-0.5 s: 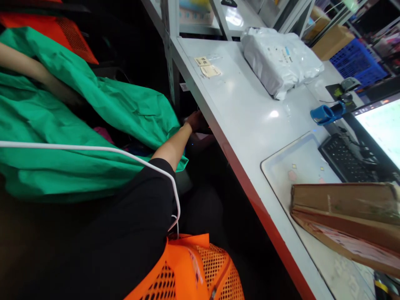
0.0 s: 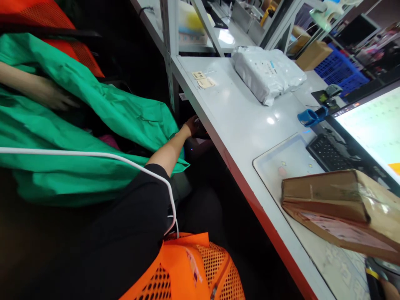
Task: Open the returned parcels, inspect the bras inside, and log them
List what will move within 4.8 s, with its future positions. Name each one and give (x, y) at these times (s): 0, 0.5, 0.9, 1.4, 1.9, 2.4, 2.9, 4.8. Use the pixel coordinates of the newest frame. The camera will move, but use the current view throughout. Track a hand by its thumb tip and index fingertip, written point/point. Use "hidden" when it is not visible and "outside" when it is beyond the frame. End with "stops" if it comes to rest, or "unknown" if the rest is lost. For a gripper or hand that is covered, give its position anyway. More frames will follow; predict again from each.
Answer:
brown cardboard box: (344, 213) (344, 213) (344, 213) (351, 211) (345, 212) (340, 207) (349, 208) outside
gray barcode scanner: hidden (382, 260) (399, 272) outside outside outside hidden outside
black and yellow utility knife: (375, 285) (375, 285) (375, 285) (375, 285) (375, 285) (375, 285) (375, 285) outside

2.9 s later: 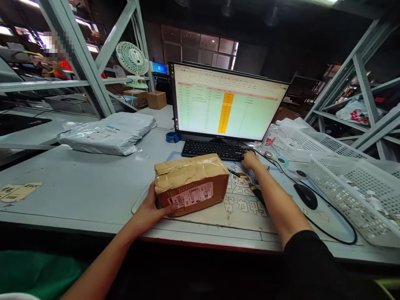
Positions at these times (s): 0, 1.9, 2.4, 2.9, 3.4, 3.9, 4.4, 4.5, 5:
brown cardboard box: (191, 185) (201, 193) (229, 267) (217, 213) (223, 223) (213, 218) (208, 221) (207, 222) (203, 222)
black and yellow utility knife: (258, 194) (255, 203) outside hidden (247, 217) (246, 186) (258, 195) (259, 199) (265, 195)
left hand: (178, 203)/(166, 177) (184, 201)/(177, 186) (181, 250)/(176, 227) (195, 193)/(186, 166) (196, 194)/(186, 166) (187, 205)/(177, 174) (189, 207)/(184, 180) (189, 208)/(183, 180) (188, 206)/(178, 176)
right hand: (240, 162)/(241, 158) (242, 189)/(243, 200) unknown

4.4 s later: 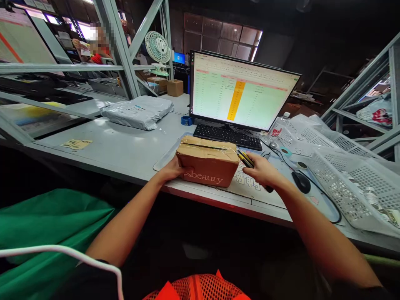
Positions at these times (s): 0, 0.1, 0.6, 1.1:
brown cardboard box: (208, 163) (207, 163) (204, 165) (199, 170)
right hand: (245, 170)/(242, 165) (247, 173)/(246, 169) (245, 163)/(246, 161) (196, 147)/(198, 149)

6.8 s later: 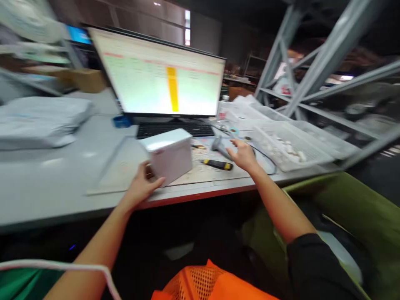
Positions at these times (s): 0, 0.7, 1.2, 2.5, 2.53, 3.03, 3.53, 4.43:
gray barcode scanner: (221, 148) (215, 144) (208, 156) (219, 146) stops
white and pale blue product box: (169, 156) (151, 165) (159, 163) (159, 164) (159, 164) (172, 162) outside hidden
left hand: (167, 177)/(156, 163) (130, 163)/(100, 152) (143, 168)/(119, 153) (145, 181)/(136, 173) (145, 181)/(136, 173) (145, 179)/(122, 159) (150, 176)/(138, 158) (140, 177)/(139, 171)
right hand: (226, 149)/(228, 142) (216, 152)/(218, 150) (212, 161)/(213, 157) (187, 135)/(187, 129) (186, 133)/(185, 127) (191, 174)/(193, 155) outside (240, 152)/(241, 147)

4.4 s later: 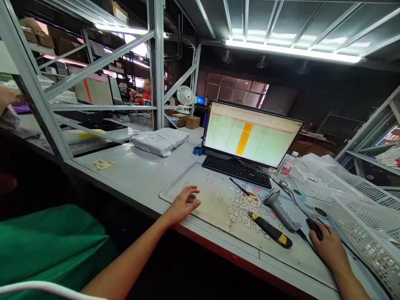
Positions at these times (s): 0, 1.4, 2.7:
right hand: (311, 228)/(312, 219) (317, 230)/(321, 221) (319, 229)/(320, 221)

